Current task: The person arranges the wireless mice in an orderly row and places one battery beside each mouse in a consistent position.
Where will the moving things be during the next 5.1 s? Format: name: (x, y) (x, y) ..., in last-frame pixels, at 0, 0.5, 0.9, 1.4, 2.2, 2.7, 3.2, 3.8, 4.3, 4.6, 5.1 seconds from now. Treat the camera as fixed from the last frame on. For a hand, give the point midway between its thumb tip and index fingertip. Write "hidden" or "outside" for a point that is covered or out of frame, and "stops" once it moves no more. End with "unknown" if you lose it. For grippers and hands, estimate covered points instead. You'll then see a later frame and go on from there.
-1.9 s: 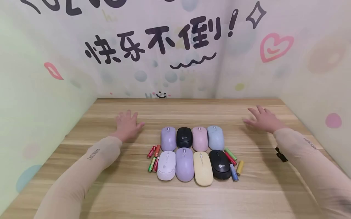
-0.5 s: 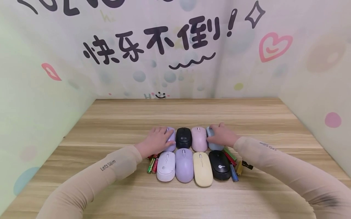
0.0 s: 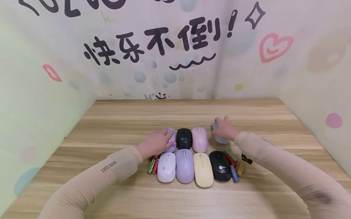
light blue mouse: (220, 133) (249, 117) stops
pink mouse: (200, 139) (200, 139) (200, 139) (200, 139) (199, 140) (203, 138) (212, 117) stops
right hand: (214, 125) (242, 111) (244, 113) (237, 105) (193, 134) (197, 131) (208, 112) (206, 111) (190, 125) (196, 145) (212, 161)

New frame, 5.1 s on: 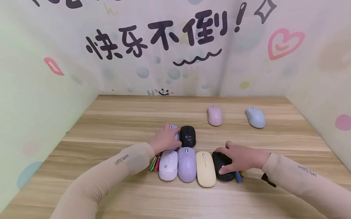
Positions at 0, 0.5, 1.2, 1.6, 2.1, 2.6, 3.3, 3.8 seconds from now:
small purple mouse: (173, 136) (167, 121) (160, 114) stops
small black mouse: (188, 136) (188, 136) (188, 136) (188, 136) (188, 136) (189, 137) (183, 117) (186, 116)
left hand: (180, 135) (174, 119) (166, 111) (167, 109) (187, 130) (193, 134) (187, 116) (189, 114)

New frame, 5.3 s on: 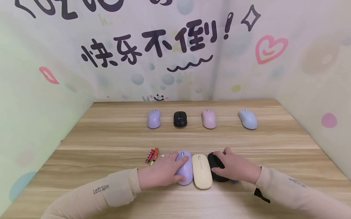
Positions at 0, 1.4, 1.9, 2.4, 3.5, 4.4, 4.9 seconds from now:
large black mouse: (219, 167) (220, 166) (246, 139) (265, 150) stops
cream yellow mouse: (202, 171) (202, 171) (202, 171) (202, 171) (202, 171) (204, 166) (213, 155)
right hand: (213, 162) (208, 162) (236, 133) (254, 143) (243, 118) (195, 164) (204, 152)

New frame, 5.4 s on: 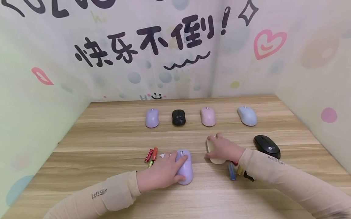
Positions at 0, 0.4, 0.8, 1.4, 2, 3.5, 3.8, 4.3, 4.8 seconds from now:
large purple mouse: (184, 167) (184, 167) (185, 168) (185, 157) (178, 141) stops
white mouse: (165, 165) (165, 165) (165, 165) (165, 165) (165, 165) (165, 165) (165, 169) (165, 170) (151, 134)
left hand: (186, 167) (186, 167) (187, 170) (189, 161) (181, 143) (173, 153) (170, 173) (170, 175) (156, 139)
right hand: (206, 147) (214, 138) (216, 152) (216, 152) (248, 134) (258, 142) stops

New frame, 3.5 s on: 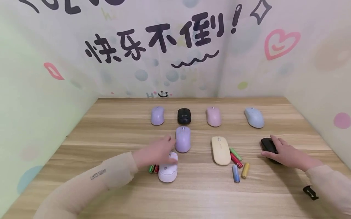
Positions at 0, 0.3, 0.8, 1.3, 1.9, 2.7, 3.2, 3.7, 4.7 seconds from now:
white mouse: (168, 167) (169, 167) (169, 168) (156, 132) (153, 135) (155, 137) stops
light green battery: (236, 154) (236, 154) (236, 154) (236, 154) (236, 154) (236, 154) (236, 154) (236, 154) (246, 135)
left hand: (178, 152) (174, 171) (174, 174) (161, 137) (156, 140) (159, 141) (157, 140) (160, 131) (161, 132)
right hand: (265, 144) (266, 145) (265, 146) (266, 145) (265, 145) (265, 145) (264, 142) (235, 149) (243, 137)

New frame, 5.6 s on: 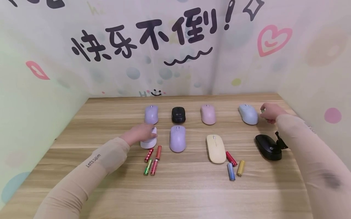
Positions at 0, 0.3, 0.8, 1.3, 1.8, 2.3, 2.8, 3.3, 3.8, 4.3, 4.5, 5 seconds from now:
light green battery: (264, 110) (264, 112) (263, 114) (263, 117) stops
red battery: (231, 159) (231, 159) (231, 159) (231, 159) (229, 156) (230, 153) (233, 148) (230, 147) (234, 143) (234, 142) (231, 130) (222, 111)
right hand: (260, 113) (259, 115) (259, 116) (249, 108) (226, 153) (226, 155) (229, 143) (228, 145) (233, 145) (233, 144) (229, 132) (221, 116)

